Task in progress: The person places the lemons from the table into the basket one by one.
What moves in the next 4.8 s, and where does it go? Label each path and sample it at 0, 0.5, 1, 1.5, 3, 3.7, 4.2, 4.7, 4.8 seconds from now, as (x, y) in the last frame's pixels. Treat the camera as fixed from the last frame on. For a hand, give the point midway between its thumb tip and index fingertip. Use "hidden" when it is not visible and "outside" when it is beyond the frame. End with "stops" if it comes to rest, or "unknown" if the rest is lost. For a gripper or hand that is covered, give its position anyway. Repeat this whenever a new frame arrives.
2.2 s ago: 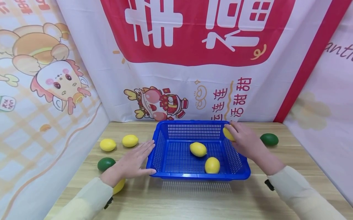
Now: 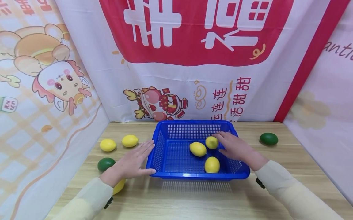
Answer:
yellow lemon: (212, 142) (217, 149) stops

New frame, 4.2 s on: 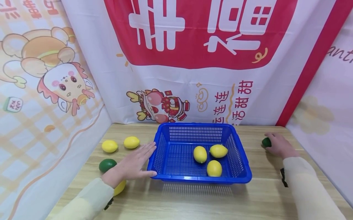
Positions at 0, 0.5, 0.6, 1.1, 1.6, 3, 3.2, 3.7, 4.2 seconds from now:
green lemon: (269, 143) (269, 143) (269, 143) (269, 143) (269, 138) (269, 127) (269, 126) (267, 125) (259, 127)
right hand: (262, 141) (261, 142) (262, 142) (262, 141) (261, 139) (265, 126) (265, 126) (263, 126) (255, 128)

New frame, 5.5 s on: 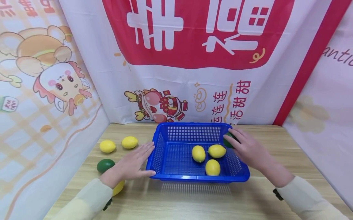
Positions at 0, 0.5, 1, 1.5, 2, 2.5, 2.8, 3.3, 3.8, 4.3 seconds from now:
green lemon: (230, 141) (224, 144) (221, 149) (221, 152) (218, 157) (214, 156) stops
right hand: (224, 142) (219, 146) (216, 151) (216, 153) (215, 152) (217, 152) (218, 151) (221, 147) (229, 149) (232, 158)

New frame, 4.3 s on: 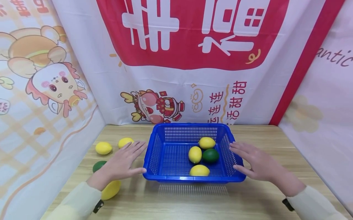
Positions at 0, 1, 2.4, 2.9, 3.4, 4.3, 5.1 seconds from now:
left hand: (144, 156) (126, 164) (112, 180) (115, 185) (116, 187) stops
right hand: (228, 158) (231, 166) stops

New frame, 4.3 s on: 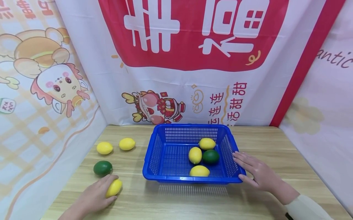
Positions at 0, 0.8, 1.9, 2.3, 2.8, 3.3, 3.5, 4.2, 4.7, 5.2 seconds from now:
yellow lemon: (113, 188) (115, 188) (120, 168) (122, 162) (126, 153) (132, 146) (135, 143) (149, 140) (158, 138) (166, 138)
left hand: (115, 186) (117, 187) (120, 164) (121, 159) (126, 152) (131, 145) (135, 142) (149, 139) (157, 137) (166, 138)

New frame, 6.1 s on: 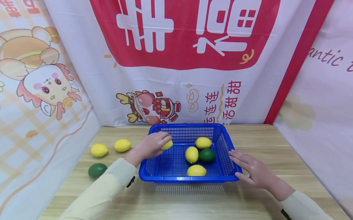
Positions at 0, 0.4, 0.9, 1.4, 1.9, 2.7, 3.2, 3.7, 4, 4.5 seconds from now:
yellow lemon: (166, 144) (168, 147) (168, 147) (186, 143) stops
left hand: (167, 145) (168, 147) (169, 147) (166, 146) (165, 145) (147, 140) (133, 142) (119, 151) (114, 154) (110, 163)

